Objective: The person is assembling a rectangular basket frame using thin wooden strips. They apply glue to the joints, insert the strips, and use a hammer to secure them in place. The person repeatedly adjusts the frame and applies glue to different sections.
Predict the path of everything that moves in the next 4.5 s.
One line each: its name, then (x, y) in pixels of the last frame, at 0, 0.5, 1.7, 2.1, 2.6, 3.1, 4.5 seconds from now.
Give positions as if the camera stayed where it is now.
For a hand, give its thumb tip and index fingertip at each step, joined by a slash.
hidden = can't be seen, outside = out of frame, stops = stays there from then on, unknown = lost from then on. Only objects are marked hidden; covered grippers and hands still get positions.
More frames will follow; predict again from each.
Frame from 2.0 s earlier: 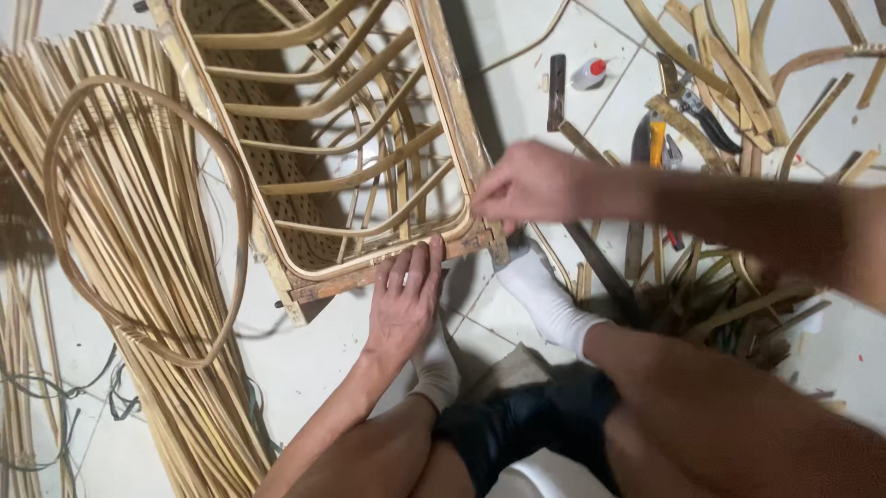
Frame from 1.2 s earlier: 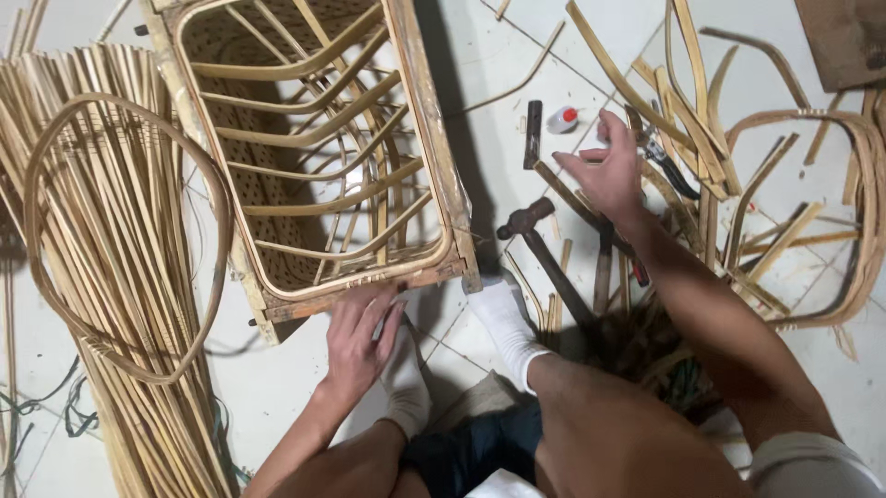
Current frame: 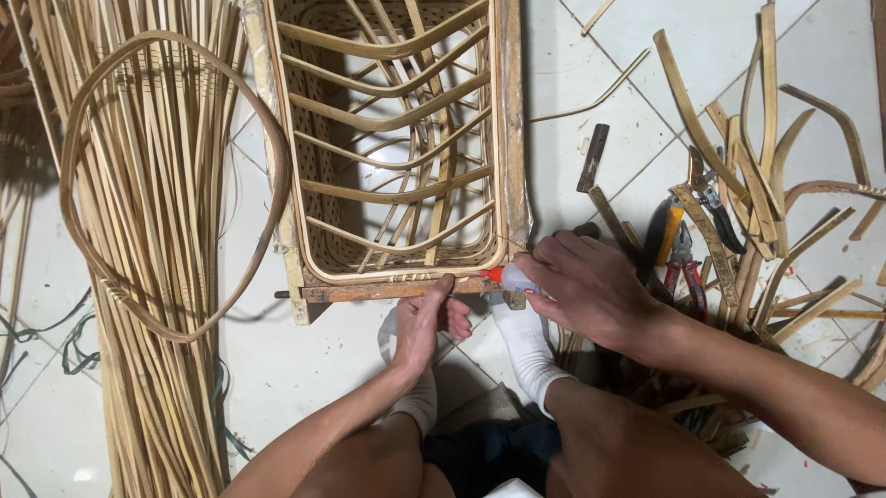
rectangular basket in wooden mold: (393, 141) (404, 139) (413, 143) (413, 143) (413, 143) (426, 135) (410, 126)
small glue bottle with red cap: (515, 278) (514, 276) (525, 190) outside outside outside hidden
bent rattan hoop: (174, 187) (174, 187) (193, 235) (162, 206) (183, 224) (183, 224) (191, 284)
left hand: (445, 280)/(464, 313) (441, 277)/(462, 308) (319, 291)/(295, 272) (291, 235)/(276, 222) (298, 237)/(271, 211) (352, 239)/(313, 210) (358, 242)/(342, 259)
right hand: (533, 300)/(523, 262) (531, 297)/(520, 258) (516, 219)/(512, 174) (502, 9)/outside outside outside outside

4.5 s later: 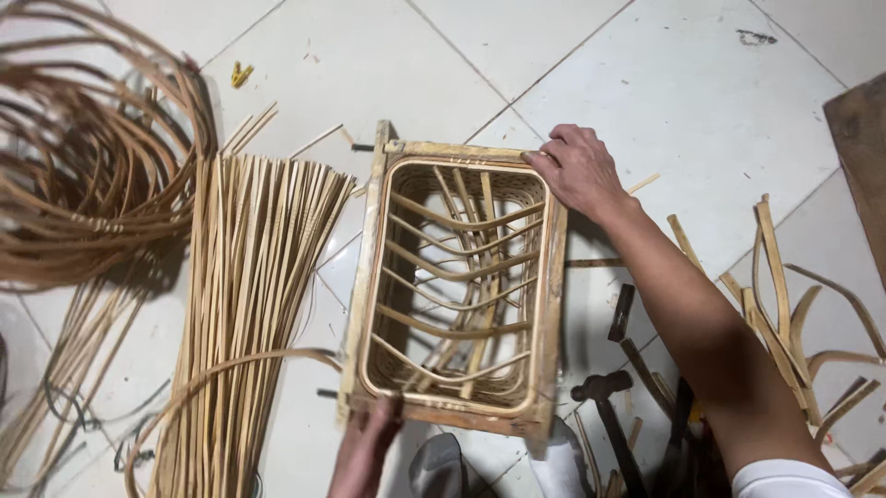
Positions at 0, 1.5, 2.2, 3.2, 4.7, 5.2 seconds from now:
rectangular basket in wooden mold: (457, 284) (418, 267) (447, 261) (466, 265) (462, 273) (475, 268)
small glue bottle with red cap: hidden (621, 258) (621, 258) (676, 306) (670, 284) (670, 284)
bent rattan hoop: (235, 436) outside stops
dark ball-peen hammer: (611, 419) (611, 419) (611, 419) (611, 419) (611, 419) (629, 439)
right hand: (533, 159)/(546, 157) (535, 416)/(554, 392) (622, 330)/(616, 318) (658, 305)/(677, 295) (678, 439)/(697, 426) (620, 468)/(639, 454)

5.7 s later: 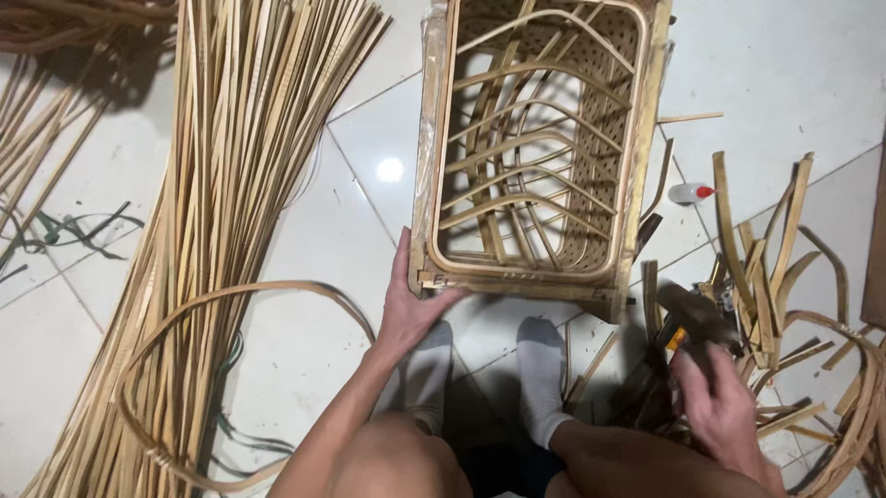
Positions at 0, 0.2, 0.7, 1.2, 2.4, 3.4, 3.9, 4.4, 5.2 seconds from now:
rectangular basket in wooden mold: (537, 145) (545, 144) (542, 153) (534, 140) (466, 138) (510, 127) (535, 125) (546, 129) (563, 144)
dark ball-peen hammer: (699, 332) (506, 256) (443, 216) (446, 247) (595, 404) (629, 381) stops
red-handled pliers: (731, 364) (731, 364) (731, 364) (731, 364) (731, 364) (713, 366) (741, 317) (518, 201) (470, 173)
left hand: (461, 291)/(403, 232) (462, 298)/(409, 232) (444, 289)/(422, 231) (441, 294)/(428, 242) (397, 260)/(388, 241) (423, 239)/(407, 216) (442, 228)/(425, 203) (453, 222)/(434, 198) (464, 230)/(447, 206)
right hand: (673, 367)/(676, 346) (548, 300)/(543, 265) (476, 228)/(464, 194) (470, 274)/(463, 237) (593, 432)/(603, 413) (681, 377)/(696, 377) (716, 327)/(690, 332) (543, 242)/(536, 217) (532, 229)/(535, 210)

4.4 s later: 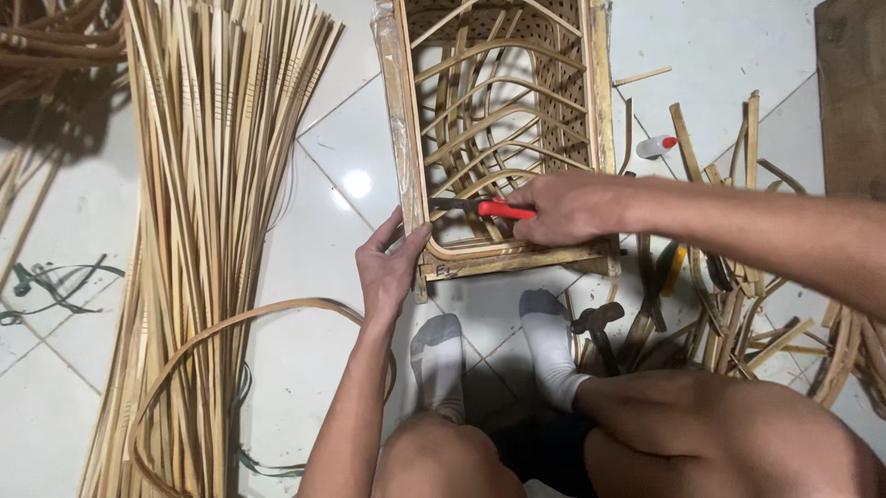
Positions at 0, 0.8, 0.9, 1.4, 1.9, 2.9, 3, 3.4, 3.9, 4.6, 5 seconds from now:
rectangular basket in wooden mold: (501, 127) (519, 139) (515, 138) (512, 139) (514, 139) (470, 160) (470, 160) (460, 159) (465, 169) (465, 147) (468, 148)
small glue bottle with red cap: (655, 147) (655, 147) (655, 147) (655, 147) (655, 147) (655, 147) (655, 147) (655, 147) (668, 187) (687, 251) (706, 234)
red-handled pliers: (491, 209) (471, 201) (464, 201) (467, 200) (717, 266) (643, 294) (641, 297) (627, 260) stops
left hand: (427, 229)/(404, 207) (439, 234)/(418, 213) (437, 234)/(418, 213) (438, 235)/(422, 214) (444, 255)/(418, 228) (385, 311)/(372, 291) (384, 314)/(375, 294) (455, 334)/(456, 292) (453, 328)/(457, 288) (461, 312)/(461, 272) (462, 313)/(464, 275)
right hand: (515, 237)/(505, 214) (503, 226)/(503, 207) (506, 226)/(515, 219) (520, 221)/(532, 229) (700, 301)/(694, 293) (608, 328)/(627, 320) (606, 332)/(626, 319) (630, 311)/(641, 298) (629, 207)/(653, 189) (633, 304)/(632, 265) (647, 297)/(648, 259)

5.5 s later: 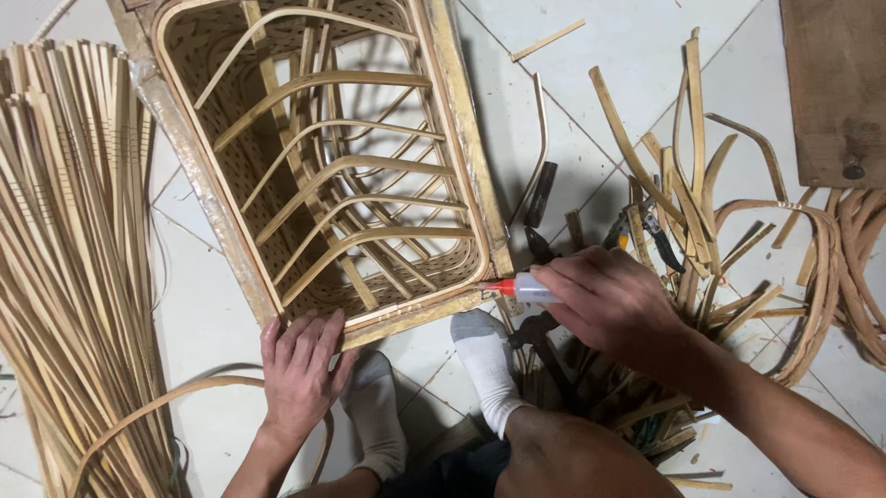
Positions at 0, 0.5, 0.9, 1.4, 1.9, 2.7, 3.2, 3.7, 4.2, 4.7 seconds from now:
rectangular basket in wooden mold: (321, 155) (330, 157) (344, 149) (356, 135) (328, 131) (322, 110) (317, 149) (327, 159) (323, 149) (331, 161)
small glue bottle with red cap: (529, 288) (452, 321) (434, 328) (433, 333) (217, 245) (154, 153) (484, 182) (485, 206) (508, 249) (459, 133)
left hand: (354, 346)/(336, 312) (349, 349)/(290, 317) (307, 328)/(271, 291) (295, 322)/(268, 292) (276, 304)/(262, 279) (275, 294)/(259, 270) (261, 316)/(257, 296) (260, 319)/(257, 301) (264, 314)/(259, 294) (270, 315)/(257, 291)
right hand: (544, 309)/(537, 273) (498, 332)/(485, 294) (485, 333)/(469, 295) (472, 317)/(458, 273) (276, 198)/(213, 199) (188, 102)/(178, 94) (485, 207)/(482, 194) (469, 231)/(473, 231) (487, 273)/(490, 269) (455, 165)/(462, 166)

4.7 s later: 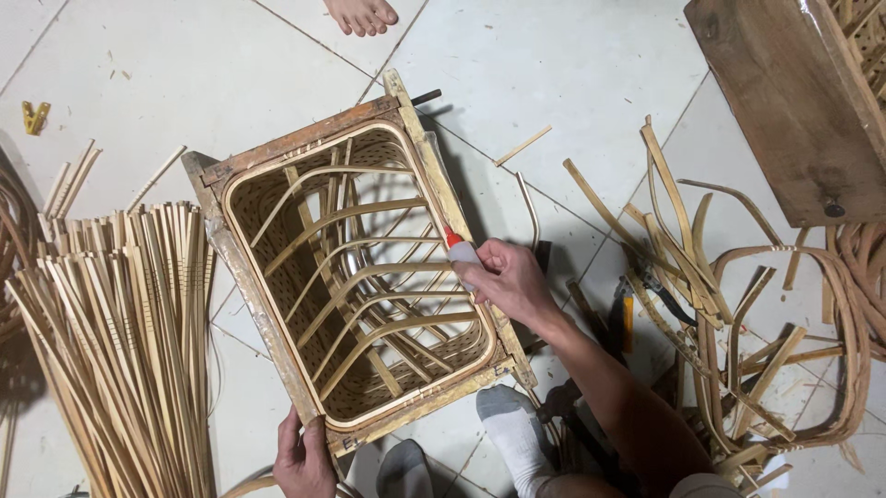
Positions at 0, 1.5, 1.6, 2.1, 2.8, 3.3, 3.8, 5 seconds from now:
rectangular basket in wooden mold: (357, 274) (355, 278) (352, 272) (352, 261) (312, 241) (318, 214) outside outside
small glue bottle with red cap: (462, 255) (596, 232) (593, 229) (594, 241) (594, 241) (594, 241) (594, 241) (623, 255)
left hand: (315, 421)/(301, 400) (345, 424)/(312, 400) (366, 432)/(315, 406) (365, 417)/(346, 401) (357, 392)/(338, 379) (360, 375)/(342, 364) (279, 166)/(239, 158) (387, 383)/(376, 351)
right hand: (463, 268)/(469, 267) (578, 226)/(593, 213) (576, 220)/(591, 208) (572, 329)/(576, 307) (496, 312)/(497, 271) (497, 294)/(500, 253) (450, 67)/(441, 53) (628, 259)/(626, 240)

